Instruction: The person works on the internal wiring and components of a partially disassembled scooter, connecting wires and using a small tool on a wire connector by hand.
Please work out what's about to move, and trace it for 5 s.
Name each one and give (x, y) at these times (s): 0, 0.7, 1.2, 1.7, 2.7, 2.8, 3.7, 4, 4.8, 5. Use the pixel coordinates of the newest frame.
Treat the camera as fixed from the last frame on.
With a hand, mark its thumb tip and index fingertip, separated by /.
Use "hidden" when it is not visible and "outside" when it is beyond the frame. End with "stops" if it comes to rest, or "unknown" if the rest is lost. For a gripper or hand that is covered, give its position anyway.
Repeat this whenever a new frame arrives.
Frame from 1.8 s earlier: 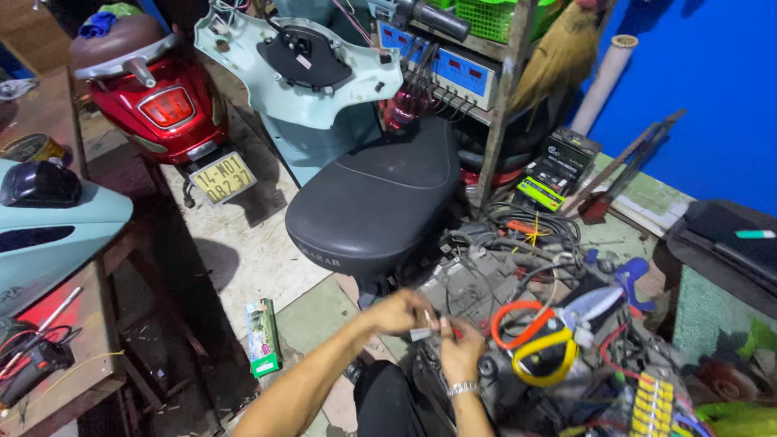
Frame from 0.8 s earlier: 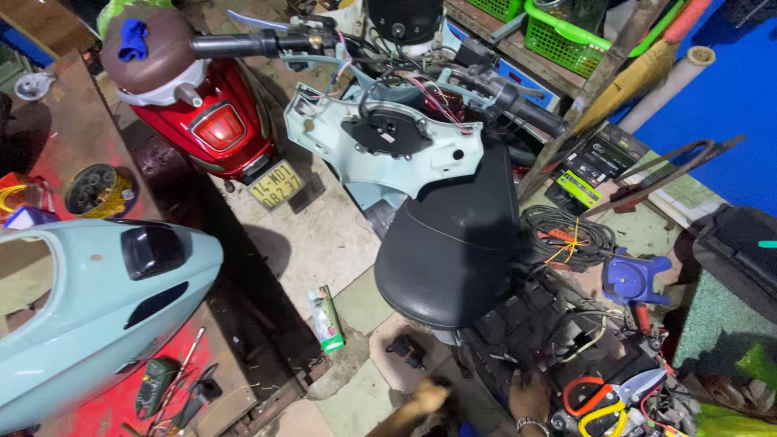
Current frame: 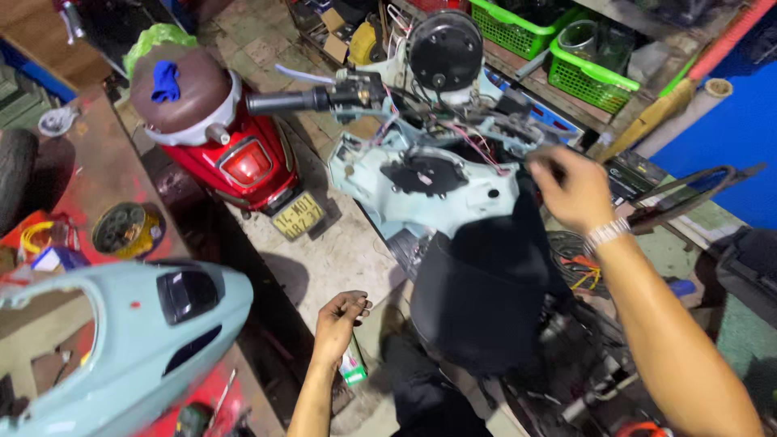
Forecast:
black cable with white connectors: hidden (471, 119) (478, 123) (486, 122) (507, 118) (508, 115) (483, 116) stops
scooter handlebar with pale blue cover: (435, 121) (435, 121) (435, 121) (435, 121) (435, 121) (435, 121) (433, 138) stops
left hand: (360, 302)/(364, 297) (376, 181)/(382, 178) (458, 116)/(462, 112) (459, 117)/(464, 112) (449, 140)/(456, 122) (449, 138)/(455, 126) (448, 129)/(450, 125) (450, 137)/(451, 133) (450, 146)/(452, 137) (452, 145)/(452, 135)
right hand: (536, 166)/(537, 156) (472, 126)/(477, 118) (487, 128)/(480, 125) (474, 121)/(478, 134) (483, 129)/(493, 129) (483, 121)/(494, 124) (476, 132)/(475, 138) (478, 137)/(474, 142) (465, 149)/(465, 141) (467, 145)/(468, 142)

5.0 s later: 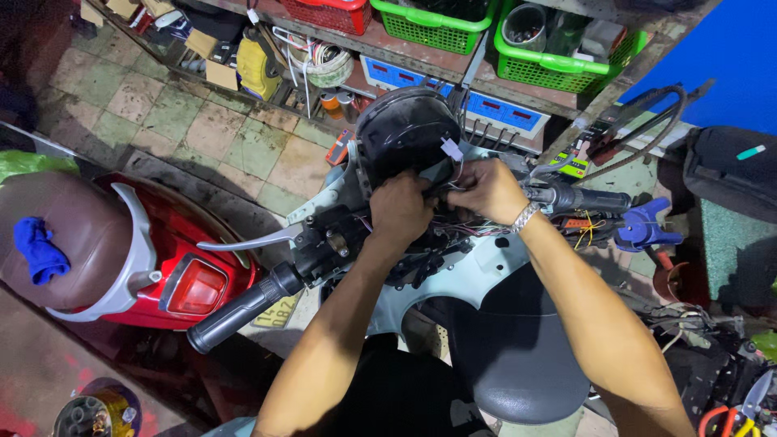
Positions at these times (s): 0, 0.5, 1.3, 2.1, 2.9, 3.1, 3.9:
black cable with white connectors: (454, 164) (447, 180) (445, 178) (450, 180) (427, 129) (457, 121) (488, 137)
scooter handlebar with pale blue cover: (413, 211) (407, 215) (400, 219) (404, 223) (369, 213) (374, 212) (381, 206)
left hand: (434, 203)/(426, 189) (420, 209)/(427, 196) (426, 212)/(425, 200) (427, 213)/(427, 203) (382, 196)/(384, 180) (366, 190)/(371, 177) (386, 203)/(395, 180)
right hand: (450, 198)/(448, 190) (437, 208)/(448, 197) (443, 204)/(465, 219) (452, 211)/(462, 208) (460, 127)/(455, 132) (513, 111)/(502, 130) (530, 141)/(511, 140)

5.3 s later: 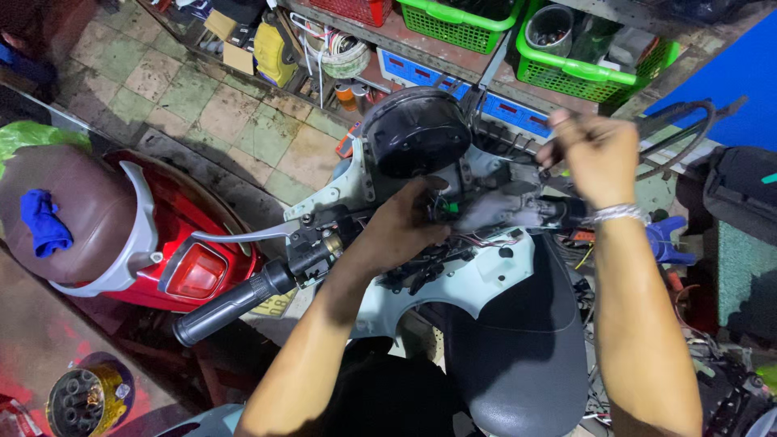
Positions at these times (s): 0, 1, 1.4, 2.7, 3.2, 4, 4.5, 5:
black cable with white connectors: (534, 170) (537, 142) (538, 133) hidden hidden hidden hidden hidden
scooter handlebar with pale blue cover: (415, 218) (391, 189) (395, 194) (461, 91) stops
left hand: (444, 234)/(443, 190) (504, 103)/(501, 93) (518, 132)/(504, 104) (438, 398)/(433, 380) outside outside outside outside
right hand: (545, 120)/(543, 125) (619, 220)/(617, 205) (578, 239)/(575, 218) (459, 365)/(447, 355) outside outside outside outside

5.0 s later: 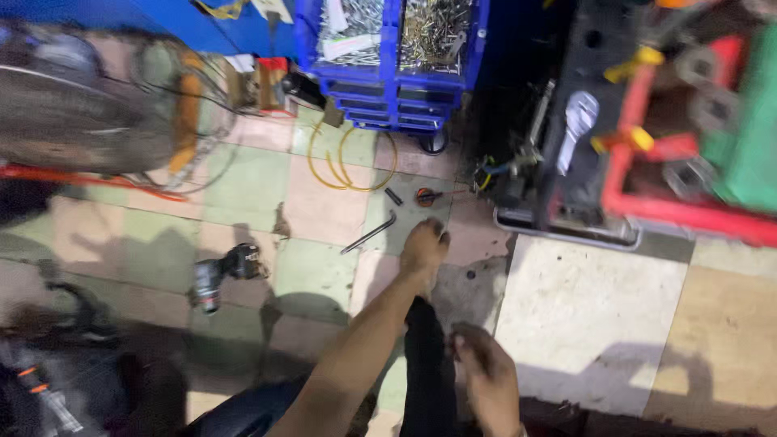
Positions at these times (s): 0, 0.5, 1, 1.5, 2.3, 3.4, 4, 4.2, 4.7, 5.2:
blue hex key set: hidden (476, 306) (321, 393) outside outside outside outside outside outside outside
left hand: (447, 234)/(439, 227) (441, 158)/(441, 151) outside/(294, 431) outside outside outside outside outside outside outside
right hand: (462, 344)/(458, 331) (483, 291)/(480, 285) outside/(321, 425) outside outside outside outside outside outside outside

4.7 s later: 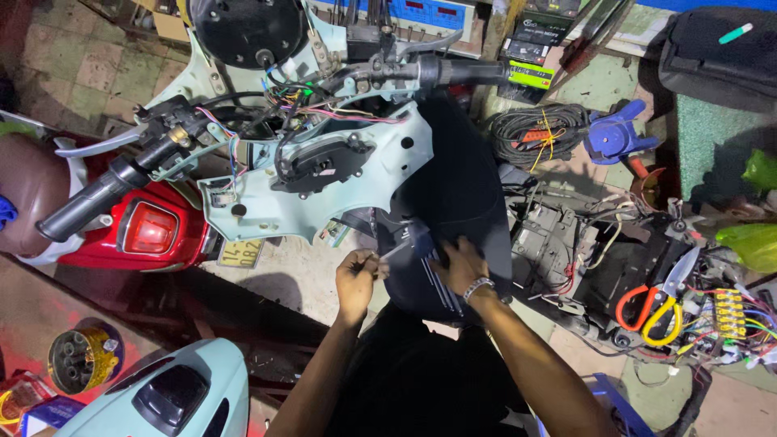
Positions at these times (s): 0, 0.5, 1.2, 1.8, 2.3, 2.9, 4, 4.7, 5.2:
blue hex key set: (421, 257) (435, 258) (435, 258) (435, 258) (435, 258) (467, 265) (487, 260) (483, 266) (483, 268)
thin silver hex key: (374, 233) (426, 227) (427, 127) (429, 125) (397, 225) (404, 256) (425, 243) (432, 246) (450, 248)
left hand: (374, 262)/(377, 257) (423, 231)/(422, 233) (423, 166)/(422, 165) (424, 165)/(425, 165) (374, 226)/(371, 223) (375, 244)/(374, 237) (398, 212)/(398, 201) (410, 220)/(412, 209) (430, 225)/(437, 218)
right hand: (433, 261)/(442, 239) (439, 195)/(437, 192) (426, 113)/(424, 109) (425, 111)/(422, 111) (437, 225)/(453, 208) (455, 268)/(460, 264) (470, 275)/(472, 263) (466, 281)/(463, 267) (472, 282)/(467, 272)

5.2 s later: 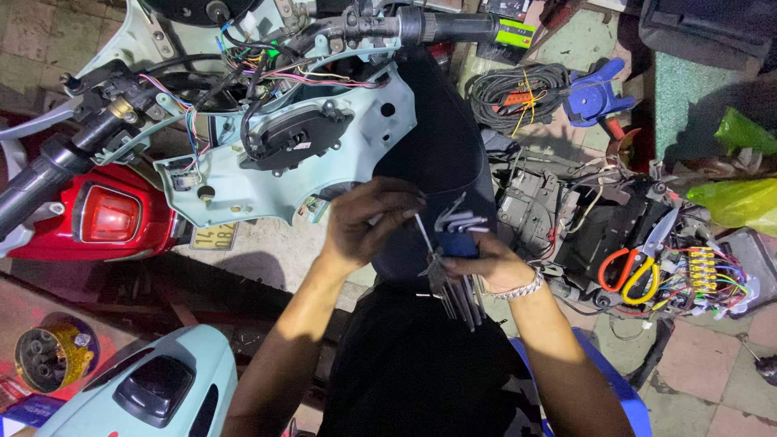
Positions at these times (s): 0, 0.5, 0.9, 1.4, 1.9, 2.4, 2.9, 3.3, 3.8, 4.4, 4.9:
blue hex key set: (459, 251) (465, 243) (451, 249) (449, 242) (442, 256) (443, 239) (425, 236) stops
thin silver hex key: hidden hidden hidden hidden hidden (400, 209) (400, 178) (409, 112) (412, 102) (406, 83) (397, 84)
left hand: (404, 207)/(412, 200) (427, 259)/(442, 244) (432, 267)/(431, 252) (431, 257)/(414, 242) (375, 215)/(368, 203) (364, 217)/(363, 219) (370, 198)/(371, 200) (401, 152)/(403, 160) (412, 135)/(407, 148) (401, 123)/(409, 134) (389, 117)/(402, 109)
right hand: (447, 265)/(443, 254) (458, 257)/(452, 248) (440, 268)/(434, 258) (435, 254)/(431, 249) (431, 268)/(429, 261) (422, 253)/(428, 213) (415, 170)/(406, 177) (408, 91)/(397, 96) (408, 80)/(399, 90) (405, 94)/(398, 99) (396, 98)/(391, 104)

